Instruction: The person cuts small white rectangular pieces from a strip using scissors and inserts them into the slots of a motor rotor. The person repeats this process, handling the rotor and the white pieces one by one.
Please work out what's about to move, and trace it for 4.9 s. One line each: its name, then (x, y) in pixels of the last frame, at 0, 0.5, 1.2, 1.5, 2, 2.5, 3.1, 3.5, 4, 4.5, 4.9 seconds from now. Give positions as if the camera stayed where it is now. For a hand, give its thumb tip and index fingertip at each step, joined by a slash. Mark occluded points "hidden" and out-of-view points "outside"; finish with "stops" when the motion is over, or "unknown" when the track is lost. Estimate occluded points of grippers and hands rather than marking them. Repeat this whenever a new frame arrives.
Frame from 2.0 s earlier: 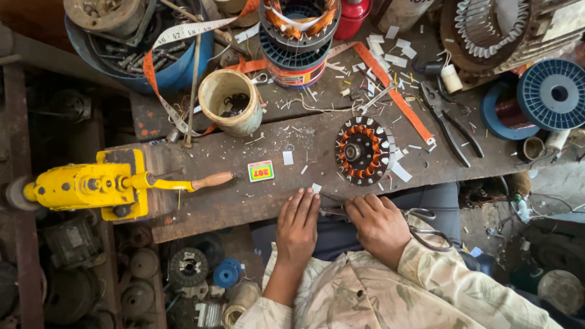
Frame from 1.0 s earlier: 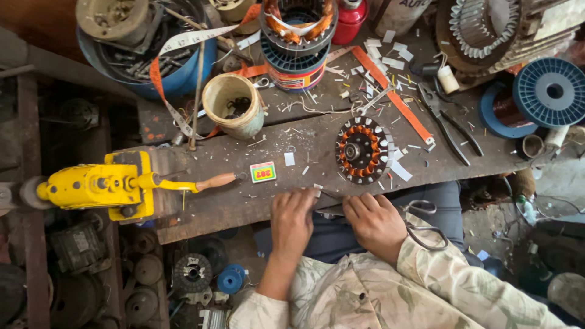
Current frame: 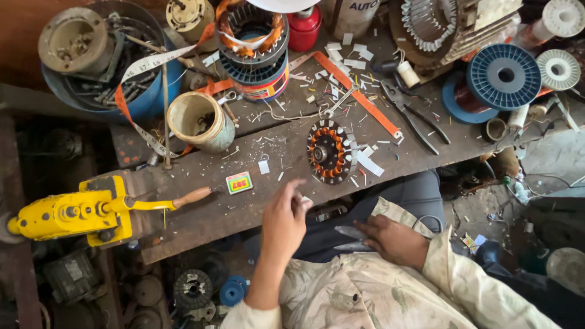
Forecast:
large metal scissors: (375, 238) hidden hidden hidden (449, 169) stops
copper-wound motor rotor: (331, 152) (331, 152) (331, 152) (331, 152) (332, 147) (332, 137) (332, 137) (336, 134) (337, 136) (335, 138) (331, 139)
small white insulation piece: (304, 200) (349, 208) (352, 207) (353, 200) hidden hidden hidden hidden hidden hidden hidden
left hand: (308, 202)/(304, 190) (345, 213)/(342, 208) (345, 212)/(346, 207) (347, 204)/(347, 199) (349, 181)/(337, 158) (350, 172)/(335, 149) (352, 170)/(337, 147) (345, 159)/(345, 149) (345, 157)/(344, 150) stops
right hand: (364, 246)/(355, 223) (356, 212)/(354, 199) (362, 219)/(358, 205) (361, 209)/(359, 192) (360, 177)/(358, 166) (359, 163)/(357, 154) (356, 162)/(354, 155) (358, 173)/(355, 155) (362, 178)/(355, 160) (357, 167)/(350, 164) (350, 168)/(347, 165)

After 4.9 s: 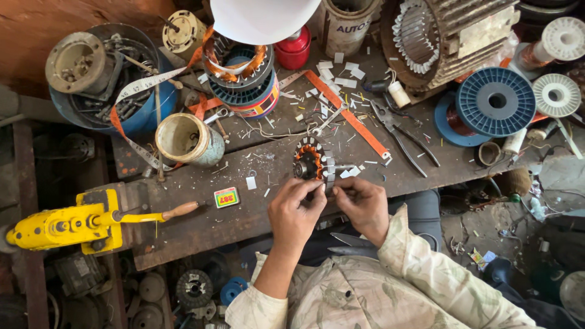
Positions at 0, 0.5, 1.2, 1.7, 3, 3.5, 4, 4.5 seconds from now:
large metal scissors: (367, 249) (367, 249) (367, 249) (367, 249) (367, 249) (367, 249) (383, 264) (390, 271)
copper-wound motor rotor: (314, 164) (316, 164) (317, 165) (313, 165) (315, 177) (311, 182) stops
small white insulation piece: hidden hidden hidden hidden hidden hidden (333, 227) (307, 234)
left hand: (322, 188)/(318, 183) (326, 196)/(325, 184) (321, 192)/(321, 183) (320, 192)/(318, 183) (306, 198)/(297, 174) (299, 226)/(281, 204) (318, 250)/(319, 231) (304, 235)/(304, 225)
right hand: (335, 192)/(333, 187) (340, 188)/(336, 187) (332, 198)/(332, 191) (332, 198)/(335, 192) (352, 148)/(352, 141) (362, 76)/(362, 74) (347, 239)/(335, 232) (408, 259)/(401, 244)

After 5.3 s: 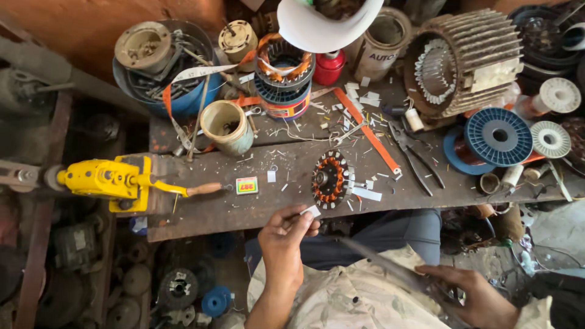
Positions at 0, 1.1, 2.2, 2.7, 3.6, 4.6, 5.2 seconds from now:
large metal scissors: (407, 277) (365, 238) (368, 239) (367, 239) (366, 239) (411, 197) (391, 170)
small white insulation piece: (311, 212) (322, 194) (327, 196) (328, 199) (337, 201) (327, 211) (311, 217)
left hand: (307, 219)/(303, 210) (320, 199)/(315, 192) (323, 201)/(319, 193) (326, 203)/(322, 194) (334, 207)/(329, 199) (323, 212)/(311, 198) (309, 222)/(304, 212)
right hand: (432, 297)/(417, 266) (374, 271)/(355, 233) (373, 273)/(357, 233) (375, 274)/(360, 236) (370, 274)/(357, 234) (402, 239)/(408, 205) (396, 195)/(400, 169)

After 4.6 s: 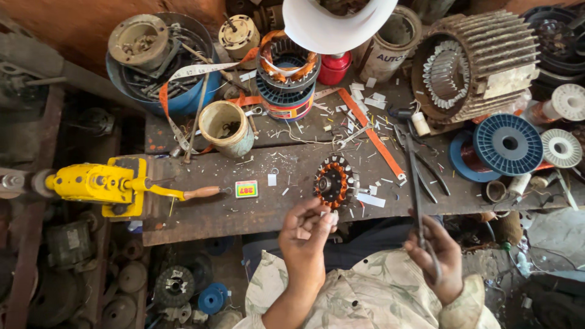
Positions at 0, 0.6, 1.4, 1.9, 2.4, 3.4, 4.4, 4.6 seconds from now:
large metal scissors: (418, 206) (398, 177) (389, 171) (389, 171) (389, 171) (389, 171) (422, 190) (414, 203)
small white insulation piece: (332, 218) (314, 223) (342, 254) (346, 250) (349, 240) (347, 230) (318, 216) (318, 219)
left hand: (328, 219)/(316, 203) (312, 227)/(308, 217) (340, 259)/(333, 259) (340, 249)/(336, 245) (343, 242)/(341, 236) (342, 237)/(341, 225) (320, 222)/(313, 209) (324, 222)/(321, 214)
right hand: (406, 249)/(414, 213) (402, 202)/(409, 176) (351, 264)/(347, 254) (354, 256)/(354, 249) (356, 244)/(353, 234) (356, 234)/(356, 226) (424, 235)/(442, 193) (412, 251)/(416, 207)

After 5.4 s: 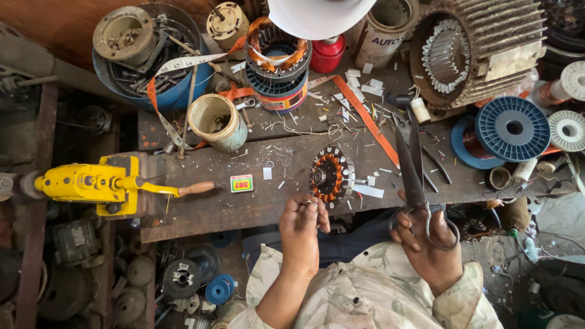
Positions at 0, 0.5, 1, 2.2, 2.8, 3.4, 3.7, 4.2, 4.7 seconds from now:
large metal scissors: (416, 192) (387, 223) (368, 235) (367, 235) (366, 235) (367, 237) (367, 236) (365, 235) (368, 228)
small white insulation piece: (309, 204) (334, 192) (326, 184) (324, 186) (324, 187) (324, 187) (326, 187) (325, 187) (310, 193)
left hand: (315, 204)/(315, 202) (328, 196)/(327, 188) (324, 188)/(319, 181) (323, 191)/(318, 184) stops
right hand: (445, 212)/(400, 194) (416, 266)/(376, 222) (384, 285)/(357, 238) (380, 280)/(357, 239) (375, 277)/(357, 240) (378, 279)/(359, 238) (375, 278)/(358, 239) (374, 276)/(357, 240) (377, 273)/(362, 233)

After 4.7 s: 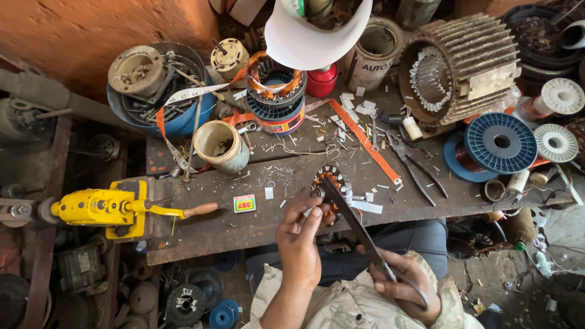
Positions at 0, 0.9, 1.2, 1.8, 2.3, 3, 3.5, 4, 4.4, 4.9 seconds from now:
large metal scissors: (367, 244) (367, 249) (367, 249) (363, 250) (363, 250) (365, 247) (366, 247) (364, 247) (400, 277) hidden
small white insulation piece: (308, 212) (323, 200) (322, 200) (320, 201) (322, 203) (329, 208) (327, 206) (327, 206) (312, 220) (357, 259)
left hand: (319, 212)/(316, 201) (320, 206)/(316, 199) (320, 206)/(316, 199) (319, 207)/(315, 201) (319, 208)/(315, 201) (326, 211)/(322, 205) (324, 210)/(321, 203) (326, 210)/(321, 203) (312, 229)/(303, 215) (350, 262)/(340, 230)
right hand: (378, 290)/(362, 250) (379, 294)/(359, 253) (380, 293)/(359, 252) (377, 292)/(358, 254) (374, 292)/(358, 256) (379, 291)/(360, 255) (379, 293)/(359, 255) (374, 289)/(357, 255) (427, 305)/(417, 272) (375, 267)/(368, 244)

